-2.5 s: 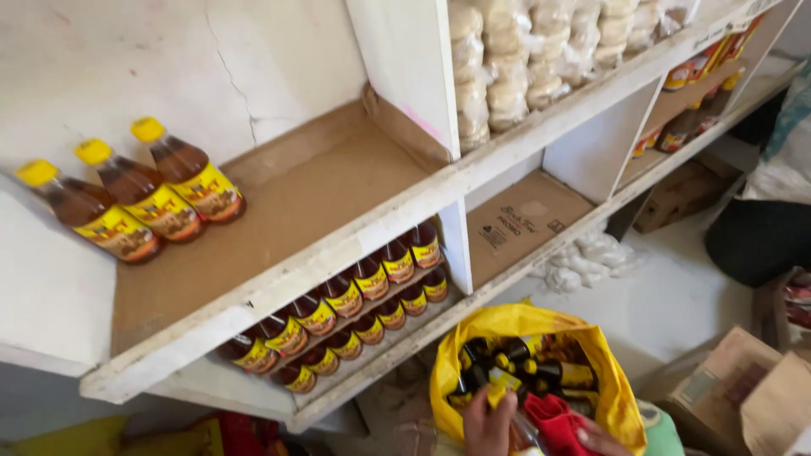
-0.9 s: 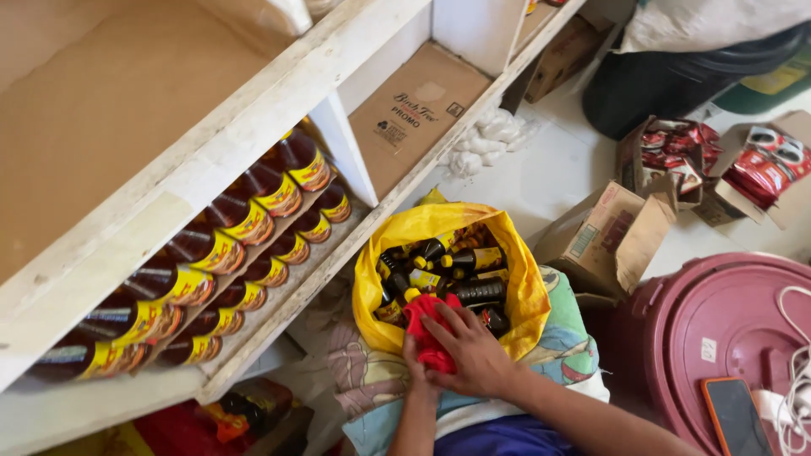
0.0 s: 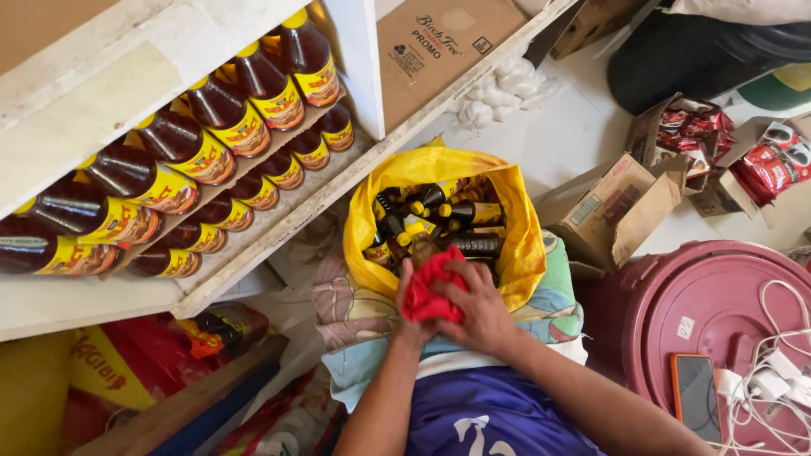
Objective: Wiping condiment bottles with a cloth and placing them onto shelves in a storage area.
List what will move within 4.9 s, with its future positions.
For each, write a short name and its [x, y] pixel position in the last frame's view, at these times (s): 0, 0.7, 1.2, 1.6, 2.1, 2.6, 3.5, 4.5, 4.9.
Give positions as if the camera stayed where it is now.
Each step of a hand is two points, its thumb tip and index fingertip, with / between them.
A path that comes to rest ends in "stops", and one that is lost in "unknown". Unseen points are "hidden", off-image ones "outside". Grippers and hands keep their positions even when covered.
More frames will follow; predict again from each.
red cloth: [431, 286] [433, 249] [436, 256] [460, 268] [492, 274] [472, 297] [433, 273] [437, 263] [428, 290]
amber sauce bottle with yellow cap: [427, 263] [438, 284] [429, 287] [452, 311] [458, 323] [460, 336] [425, 290] [435, 305] [407, 272]
left hand: [404, 260]/[444, 251] [421, 272]/[447, 263] [412, 272]/[447, 267] [447, 297]/[476, 307] [464, 318]/[473, 308] [451, 336]/[487, 324] [403, 274]/[432, 259] [407, 275]/[432, 262] [388, 285]/[423, 264]
right hand: [438, 321]/[432, 282] [433, 281]/[434, 233] [434, 282]/[445, 233] [447, 273]/[443, 240] [446, 275]/[453, 264] [447, 301]/[446, 294] [425, 287]/[450, 230] [432, 268]/[449, 230] [432, 334]/[438, 275]

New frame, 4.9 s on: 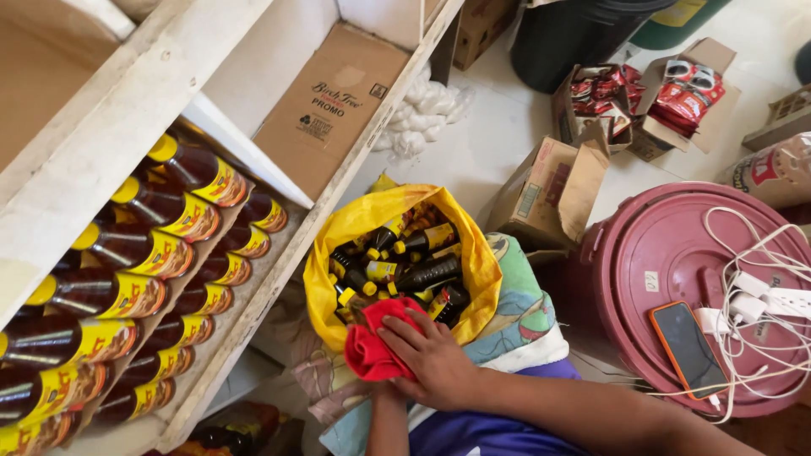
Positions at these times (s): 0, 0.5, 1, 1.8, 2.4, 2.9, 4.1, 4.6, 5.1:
red cloth: [378, 342] [377, 300] [377, 345] [366, 317] [441, 327] [433, 356] [446, 327] [406, 320] [413, 329]
amber sauce bottle with yellow cap: [370, 324] [410, 342] [373, 322] [389, 336] [409, 346] [386, 341] [417, 352] [434, 389] [430, 373]
left hand: [356, 344]/[383, 311] [372, 320]/[393, 299] [351, 327]/[381, 306] [360, 322]/[384, 302] [435, 349]/[393, 315] [421, 336]/[370, 310] [445, 349]/[405, 326] [446, 374]/[427, 347] [465, 386]/[445, 349]
right hand: [396, 383]/[381, 325] [377, 303]/[379, 268] [397, 372]/[388, 329] [373, 335]/[371, 303] [436, 297]/[408, 304] [428, 321]/[402, 333] [444, 302]/[419, 305] [438, 328]/[416, 290] [412, 351]/[409, 318]

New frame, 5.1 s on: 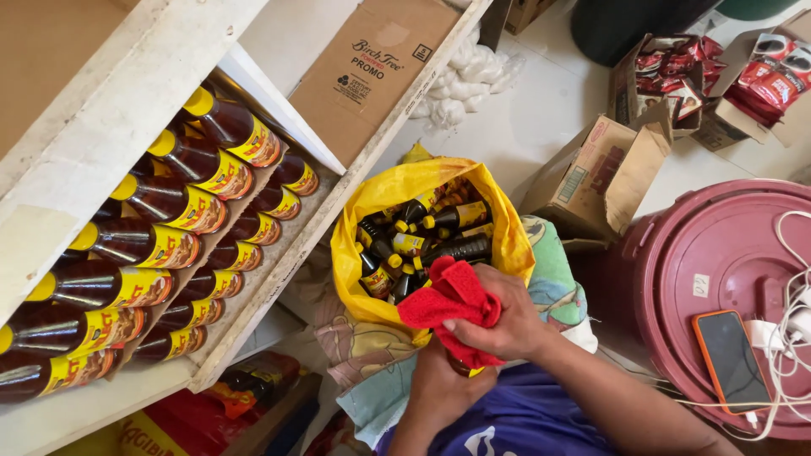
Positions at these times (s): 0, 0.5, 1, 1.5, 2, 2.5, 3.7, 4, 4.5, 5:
red cloth: [454, 308] [449, 346] [456, 395] [472, 369] [469, 361] [468, 323] [457, 324] [392, 331] [39, 346] [24, 219]
amber sauce bottle with yellow cap: [464, 352] [467, 403] [449, 437] [452, 424] [475, 430] [455, 388] [342, 372] outside hidden outside
left hand: [501, 371]/[482, 330] [484, 413]/[491, 390] [459, 404]/[454, 359] [467, 420]/[456, 366] [475, 411]/[449, 339] [484, 393]/[447, 330] [405, 348]/[363, 306] [254, 394]/[202, 320] outside outside
right hand: [450, 330]/[450, 296] [456, 370]/[440, 333] [472, 415]/[444, 382] [483, 387]/[451, 354] [491, 373]/[444, 332] [473, 350]/[456, 308] [455, 358]/[445, 299] [398, 324]/[373, 258] outside outside

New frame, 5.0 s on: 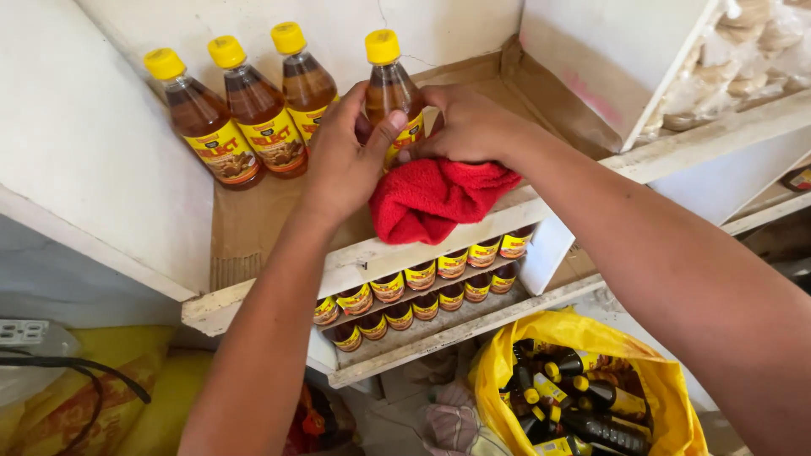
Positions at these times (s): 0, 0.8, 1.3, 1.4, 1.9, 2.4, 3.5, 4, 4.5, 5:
red cloth: [433, 198] [430, 178] [420, 184] [415, 185] [737, 258] outside [594, 449] [600, 443] [597, 441] outside
amber sauce bottle with yellow cap: [394, 108] [374, 86] [370, 92] stops
left hand: [403, 117]/[378, 87] [385, 171]/[379, 155] [382, 173]/[375, 150] [382, 173]/[382, 139] [360, 179]/[384, 130] [542, 295]/[544, 284] [536, 337]/[531, 324] [531, 331]/[521, 313] [526, 354]/[516, 335] [533, 385]/[525, 372]
right hand: [407, 159]/[413, 115] [387, 141]/[394, 100] [390, 146]/[416, 120] [398, 160]/[420, 137] [783, 271]/[770, 249] outside/[634, 428] [600, 454]/[601, 437] [605, 448]/[605, 432] [600, 447]/[602, 428] outside/[593, 447]

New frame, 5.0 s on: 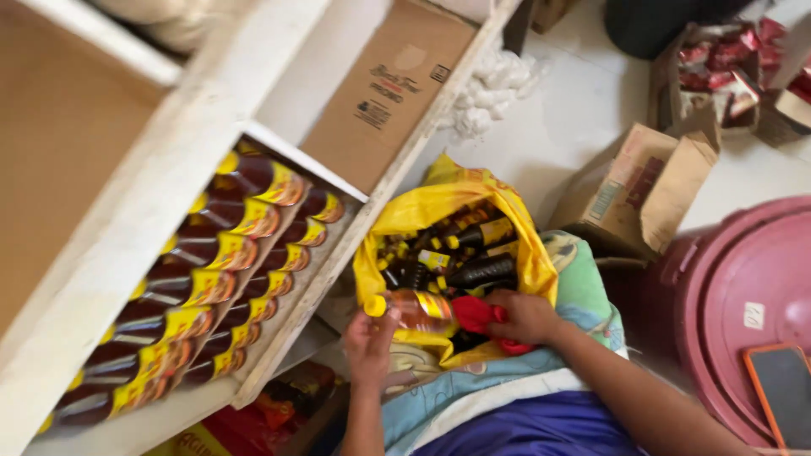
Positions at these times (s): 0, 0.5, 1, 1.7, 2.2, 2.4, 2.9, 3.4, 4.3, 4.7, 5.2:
red cloth: [487, 320] [506, 303] [472, 302] [440, 345] [434, 334] [435, 351] [420, 335] [424, 346] [438, 328] [423, 317] [432, 316]
amber sauce bottle with yellow cap: [416, 310] [447, 329] [446, 335] [443, 338] [447, 332] [445, 323] [436, 329] [437, 322] [446, 324] [440, 316] [450, 335]
left hand: [393, 312]/[387, 299] [398, 323]/[423, 308] [425, 328]/[451, 318] [416, 321]/[437, 300] [429, 321]/[448, 299] [429, 323]/[453, 303] [419, 329]/[446, 303] [421, 327]/[441, 303] stops
right hand: [491, 330]/[488, 303] [503, 292]/[492, 282] [477, 301]/[461, 270] [442, 365]/[436, 330] [437, 358]/[433, 319] [436, 386]/[429, 348] [419, 342]/[426, 298] [427, 351]/[420, 299] [430, 319]/[438, 281] [419, 351]/[428, 301] [432, 324]/[436, 289]

